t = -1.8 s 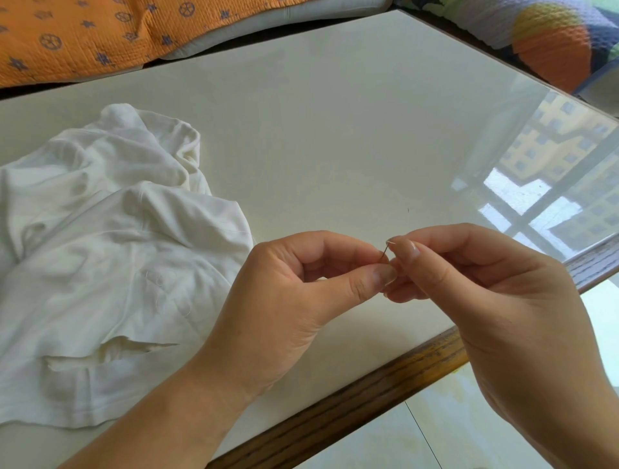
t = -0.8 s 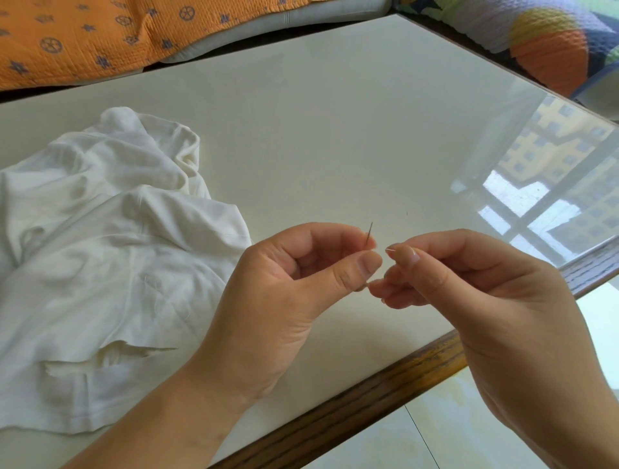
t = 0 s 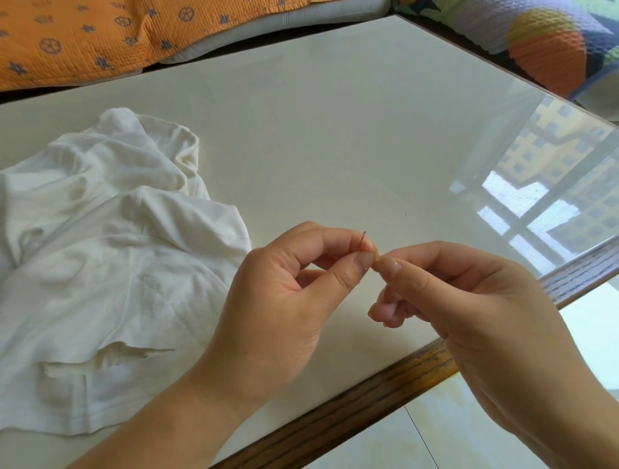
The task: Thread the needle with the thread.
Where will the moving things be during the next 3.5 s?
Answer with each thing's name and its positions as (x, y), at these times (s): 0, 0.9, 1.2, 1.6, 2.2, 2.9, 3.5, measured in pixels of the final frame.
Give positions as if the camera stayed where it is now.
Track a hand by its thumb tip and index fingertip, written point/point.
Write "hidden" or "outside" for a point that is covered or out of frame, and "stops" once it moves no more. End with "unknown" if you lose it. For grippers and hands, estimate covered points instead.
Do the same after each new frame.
metal sewing needle: (362, 241) (373, 252) (376, 254) (378, 256) (381, 257) (381, 260) (379, 264)
white sewing thread: (375, 261) (388, 250) (390, 246) (386, 251) (386, 250) (392, 291) (390, 293)
left hand: (378, 258)/(385, 247) (392, 291)/(398, 259) (397, 292)/(403, 261) (399, 295)/(405, 269) (398, 292)/(410, 276) stops
right hand: (381, 279)/(368, 282) (391, 267)/(388, 264) (412, 262)/(391, 265) (396, 265)/(389, 269) (394, 268)/(387, 273) (373, 266)/(384, 274) (388, 270)/(379, 270)

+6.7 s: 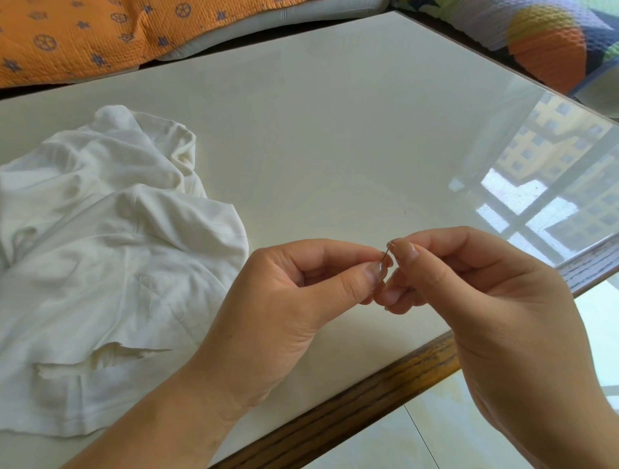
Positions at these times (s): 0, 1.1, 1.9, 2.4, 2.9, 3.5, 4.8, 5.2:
metal sewing needle: (385, 255) hidden hidden hidden (364, 237) (373, 252) (392, 272) (387, 268)
white sewing thread: (384, 268) hidden hidden hidden (381, 246) (388, 268) (403, 256) (406, 250)
left hand: (372, 276)/(390, 264) (383, 276)/(399, 272) (393, 283)/(409, 276) (392, 289)/(397, 284) (365, 266)/(374, 249) (372, 271)/(383, 259) (388, 290)/(398, 285) (407, 292)/(396, 284)
right hand: (387, 265)/(385, 273) (392, 270)/(374, 258) (378, 273)/(385, 279) (395, 259)/(390, 266) (412, 265)/(374, 265) (408, 260)/(373, 257) (406, 274)/(392, 240) (429, 226)/(403, 230)

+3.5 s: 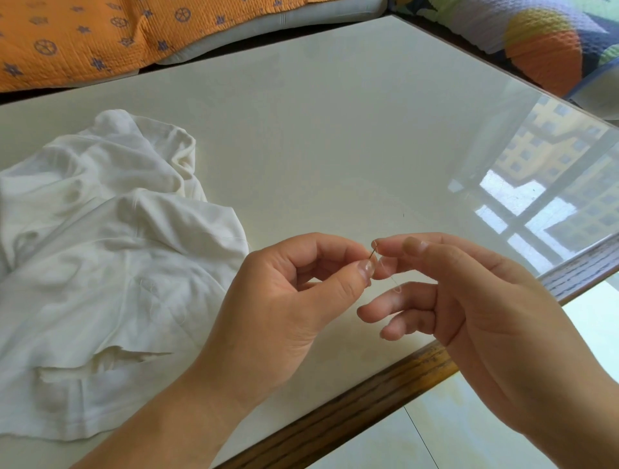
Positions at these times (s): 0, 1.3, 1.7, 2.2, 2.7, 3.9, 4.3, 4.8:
metal sewing needle: (371, 255) (391, 275) (386, 271) (351, 244) (314, 216) hidden (354, 182) (376, 148)
white sewing thread: (387, 271) (401, 259) (404, 253) (388, 231) (365, 234) hidden (364, 286) (328, 259)
left hand: (370, 274)/(381, 263) (386, 293)/(396, 288) (405, 295)/(395, 286) (347, 256)/(351, 261) (314, 231)/(312, 236) (328, 248)/(348, 254) (336, 255)/(345, 232) (297, 273)/(315, 256)
right hand: (406, 263)/(372, 260) (404, 277)/(390, 244) (426, 230)/(401, 233) (442, 222)/(439, 226) (419, 241)/(411, 242) (346, 241)/(335, 248) (363, 202)/(349, 214) (359, 176)/(352, 177)

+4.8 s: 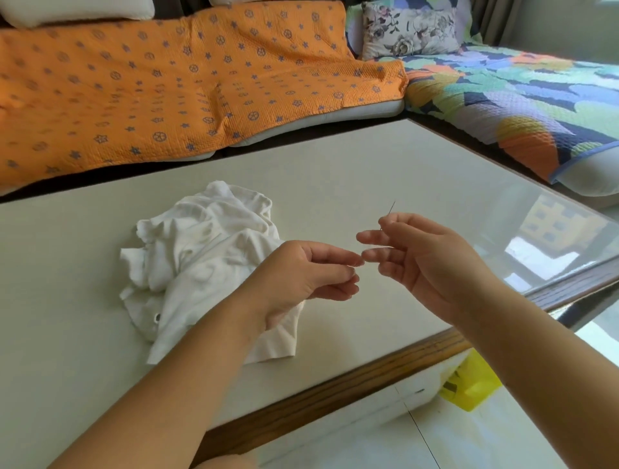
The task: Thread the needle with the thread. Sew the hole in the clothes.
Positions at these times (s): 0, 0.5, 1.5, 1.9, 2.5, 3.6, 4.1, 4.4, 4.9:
metal sewing needle: (391, 209) (368, 172) (339, 154) (330, 148) (313, 182) hidden hidden hidden hidden
white sewing thread: (366, 265) (326, 273) (247, 273) (251, 255) (242, 261) (240, 284) (244, 278) (249, 274) (255, 266)
left hand: (348, 273)/(358, 264) (319, 279)/(330, 270) (253, 264)/(262, 258) (238, 265)/(244, 252) (219, 285)/(229, 272) (227, 291)/(241, 279) (220, 290)/(233, 278) (218, 287)/(229, 279) (216, 283)/(224, 276)
right hand: (382, 222)/(379, 223) (360, 184)/(355, 187) (337, 164)/(330, 164) (323, 155)/(319, 156) (312, 193)/(307, 196) (250, 274)/(252, 287) (264, 265)/(266, 279) (274, 259)/(280, 274) (285, 253)/(288, 264)

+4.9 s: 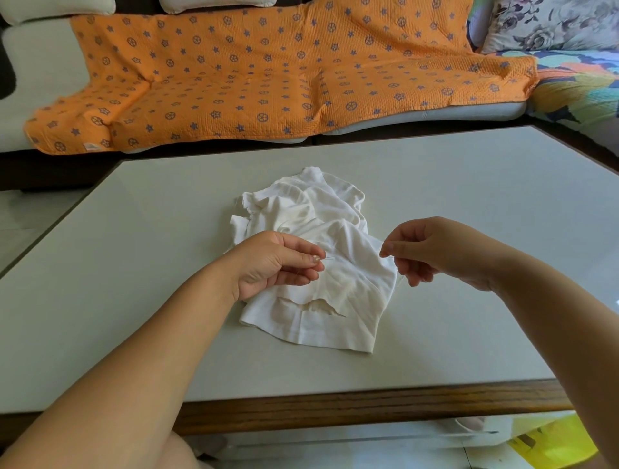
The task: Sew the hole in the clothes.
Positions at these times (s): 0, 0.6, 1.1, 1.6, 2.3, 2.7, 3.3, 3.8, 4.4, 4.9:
metal sewing needle: hidden hidden hidden (412, 275) (426, 283) hidden hidden hidden hidden hidden
white sewing thread: (352, 257) (359, 258) (368, 258) (381, 263) (358, 265) (327, 271) (335, 269) (338, 268) (345, 265) (355, 253)
left hand: (313, 265)/(322, 260) (313, 265)/(322, 260) (309, 265)/(318, 261) (310, 264)/(317, 260) (313, 268)/(323, 264) (321, 269)/(329, 264) (320, 269)/(331, 262) (320, 269)/(331, 262) (314, 264)/(325, 257) (310, 255)/(319, 247)
right hand: (385, 252)/(386, 263) (400, 235)/(393, 249) (416, 231)/(406, 242) (428, 239)/(418, 250) (365, 234)/(353, 234) (338, 269)/(328, 280) (351, 263)/(342, 275) (347, 267)/(351, 276) (368, 266)/(368, 275) (392, 255)/(395, 265)

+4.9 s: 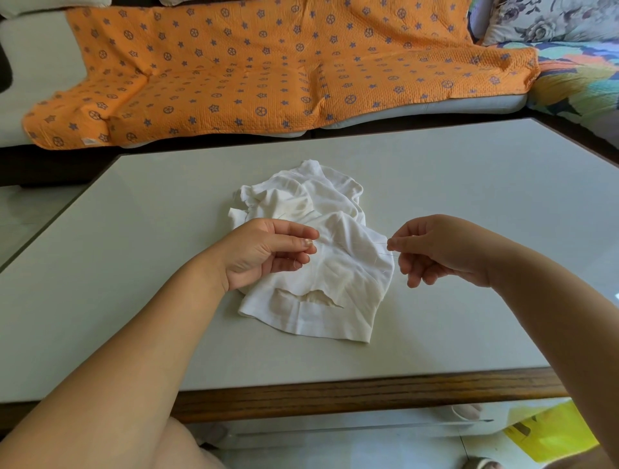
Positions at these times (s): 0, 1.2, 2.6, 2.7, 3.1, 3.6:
white sewing thread: (352, 245) (373, 241) (322, 255) (324, 253) (329, 250) (338, 246)
left hand: (308, 246)/(316, 239) (296, 234)/(303, 227) (307, 250)/(320, 237) (307, 250)/(320, 238) (307, 247)/(318, 234) (307, 250)/(315, 234)
right hand: (389, 247)/(392, 257) (415, 243)/(420, 251) (330, 245)/(325, 260) (334, 243)/(329, 258) (345, 238)/(341, 255) (361, 230)/(359, 247)

